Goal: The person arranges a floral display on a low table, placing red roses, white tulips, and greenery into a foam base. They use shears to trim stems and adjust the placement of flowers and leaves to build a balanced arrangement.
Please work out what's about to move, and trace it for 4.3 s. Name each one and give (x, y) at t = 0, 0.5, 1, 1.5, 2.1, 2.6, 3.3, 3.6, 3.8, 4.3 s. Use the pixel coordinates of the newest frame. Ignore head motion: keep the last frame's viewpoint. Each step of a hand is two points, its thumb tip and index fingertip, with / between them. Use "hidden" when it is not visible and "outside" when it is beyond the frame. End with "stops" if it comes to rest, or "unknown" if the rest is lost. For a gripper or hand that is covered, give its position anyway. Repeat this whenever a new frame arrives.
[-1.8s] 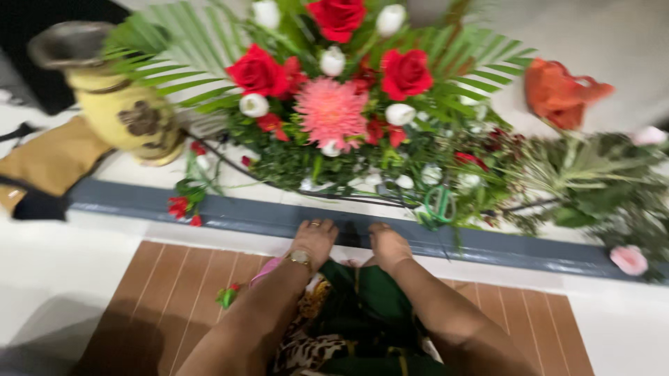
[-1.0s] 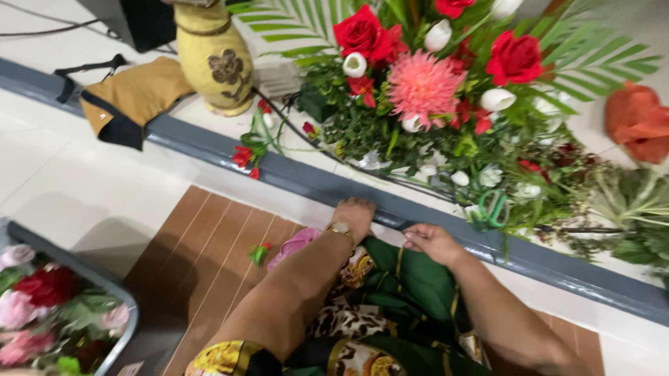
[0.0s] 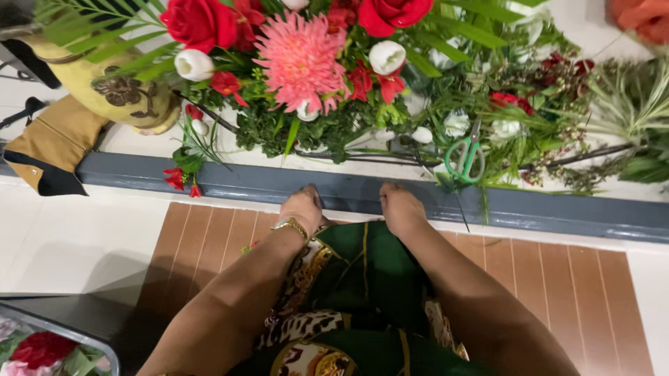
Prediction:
left hand: (317, 199)/(314, 197) (316, 202)/(309, 198) (324, 202)/(315, 199) (326, 200)/(317, 198) (332, 204)/(324, 197) (334, 205)/(325, 202) (335, 203)/(327, 199) (377, 197)/(374, 193) (402, 193)/(398, 190) (403, 196)/(399, 190)
right hand: (383, 200)/(384, 195) (392, 190)/(396, 188) (509, 137)/(516, 121) (539, 136)/(536, 136) (430, 137)/(420, 122) (544, 93)/(545, 88) (451, 135)/(455, 125) (448, 126)/(445, 117) (434, 140)/(431, 119) (475, 126)/(469, 116)

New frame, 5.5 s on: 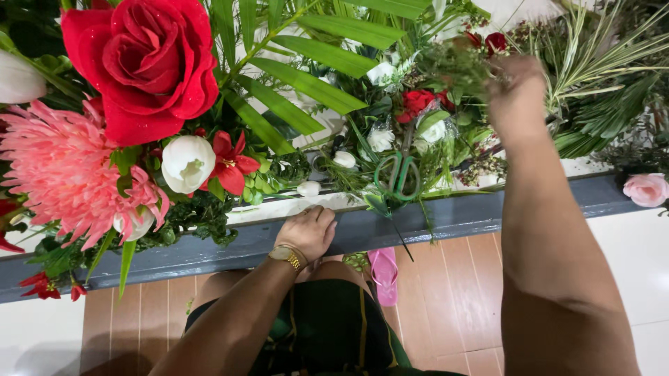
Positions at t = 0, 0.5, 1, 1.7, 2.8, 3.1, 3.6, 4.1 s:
green-handled scissors: (399, 169) (399, 169) (399, 169) (399, 169) (399, 169) (399, 169) (399, 169) (406, 155)
feathery green fern sprig: hidden hidden hidden (430, 109) (383, 175) (387, 160) (404, 147) (345, 174)
leafy bunch with small red and white flowers: (439, 117) (444, 120) (533, 27) (469, 86) (446, 105) stops
left hand: (333, 224)/(329, 217) (333, 224)/(328, 217) (331, 224)/(326, 217) (405, 134)/(406, 121) (357, 143)/(369, 138) (358, 161)/(363, 151) (367, 162)/(363, 153) (344, 167)/(346, 159)
right hand: (494, 86)/(492, 67) (457, 136)/(451, 126) (606, 5)/(602, 6) (481, 70)/(468, 62) (419, 158)/(417, 148) (431, 166)/(428, 161) (458, 134)/(455, 124) (388, 177)/(416, 160)

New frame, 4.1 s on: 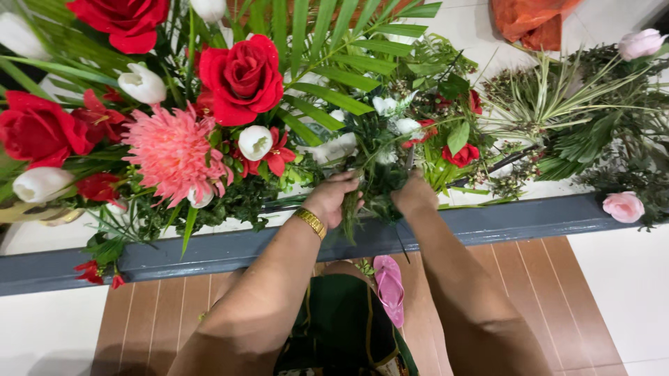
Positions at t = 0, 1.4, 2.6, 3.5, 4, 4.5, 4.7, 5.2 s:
green-handled scissors: (408, 172) (379, 221) (398, 151) (398, 172) stops
feathery green fern sprig: (355, 188) (351, 204) (345, 209) (381, 204) (343, 215) (306, 193) (304, 181) (307, 186)
left hand: (355, 182)/(357, 175) (353, 182)/(354, 176) (343, 198)/(342, 192) (317, 229)/(324, 228) (294, 237)/(296, 234) (202, 215)/(203, 209) (183, 196)/(180, 183) (185, 144)/(188, 133)
right hand: (393, 192)/(417, 178) (365, 217)/(374, 218) (387, 180)/(394, 170) (353, 212)/(353, 206) (302, 223)/(309, 216) (272, 172)/(269, 165) (279, 174)/(274, 163) (271, 170)/(269, 151)

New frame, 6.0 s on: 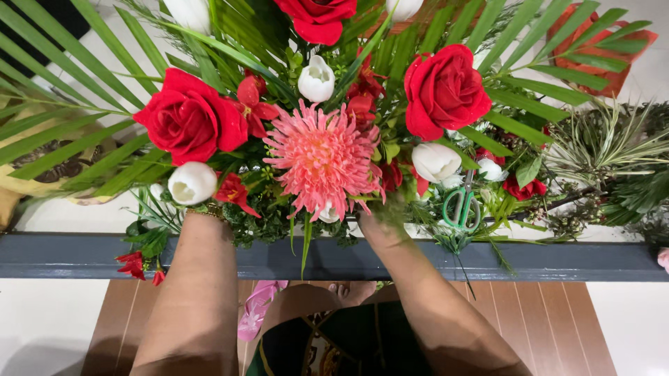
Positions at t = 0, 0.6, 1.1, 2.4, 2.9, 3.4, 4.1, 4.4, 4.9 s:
green-handled scissors: (461, 204) (461, 204) (461, 204) (461, 204) (461, 204) (461, 204) (467, 213) (517, 214) (498, 177)
left hand: (231, 122)/(235, 112) (217, 107)/(223, 97) (217, 109)/(224, 100) (341, 297)/(342, 283) (345, 289)/(340, 276) (341, 284)/(333, 277) (344, 287)/(336, 281) (342, 287)/(335, 281) (337, 283)/(327, 282)
right hand: (366, 197)/(356, 176) (362, 195)/(356, 174) (362, 198)/(354, 179) (377, 241)/(375, 229) (391, 244)/(389, 240) (402, 229)/(401, 215) (463, 215)/(469, 207) (510, 208)/(508, 209) (482, 174)/(501, 160)

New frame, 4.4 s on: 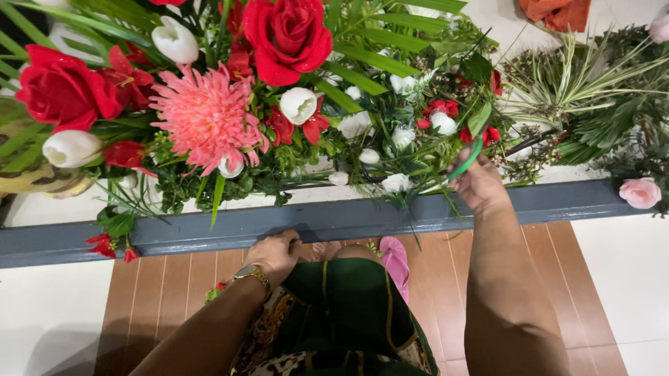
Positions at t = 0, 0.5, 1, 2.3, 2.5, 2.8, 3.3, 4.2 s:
green-handled scissors: (467, 157) (450, 123) (445, 182) (419, 182) (411, 188) (426, 178) (438, 190) (438, 190)
small green leaf sprig: hidden hidden hidden (395, 196) (375, 193) (370, 196) (358, 201) (358, 201)
left hand: (300, 243)/(296, 239) (299, 241)/(292, 242) (299, 246)/(295, 243) (391, 197)/(391, 194) (369, 182)/(366, 178) (362, 196)/(359, 191) (412, 242)/(412, 232) (406, 237)/(406, 232)
right hand: (463, 153)/(463, 155) (437, 123)/(456, 107) (445, 180)/(459, 169) (398, 174)/(399, 166) (396, 187)/(412, 172) (430, 194)/(438, 168) (478, 147)/(485, 130) (508, 100)/(507, 101)

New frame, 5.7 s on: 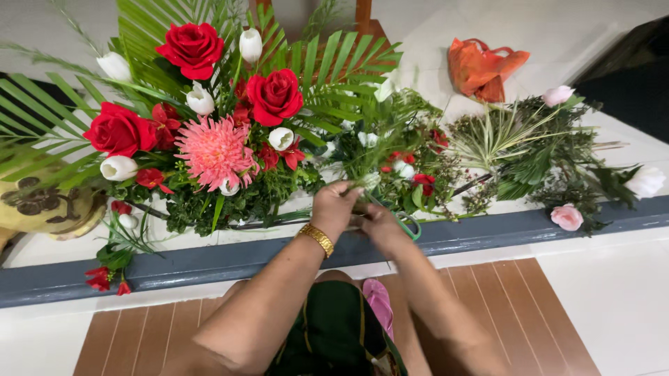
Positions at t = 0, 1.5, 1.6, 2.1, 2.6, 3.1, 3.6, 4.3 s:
green-handled scissors: (402, 221) (383, 239) (383, 242) (378, 224) (381, 214) (441, 207) (409, 234) (399, 241)
wispy green foliage stem: (368, 162) (373, 145) (374, 145) (371, 144) (372, 137) (379, 170) (370, 195) (369, 206)
left hand: (361, 190)/(358, 186) (368, 165)/(364, 164) (369, 167)/(365, 165) (368, 169)/(364, 166) (367, 156)/(364, 154) (355, 186)/(357, 182) (341, 200)/(349, 194) (339, 208)/(347, 202)
right hand: (355, 218)/(353, 213) (390, 251)/(371, 247) (376, 249)/(366, 252) (378, 217)/(366, 238) (376, 215)/(372, 223) (435, 208)/(429, 212) (403, 233)/(400, 241) (390, 245)/(398, 253)

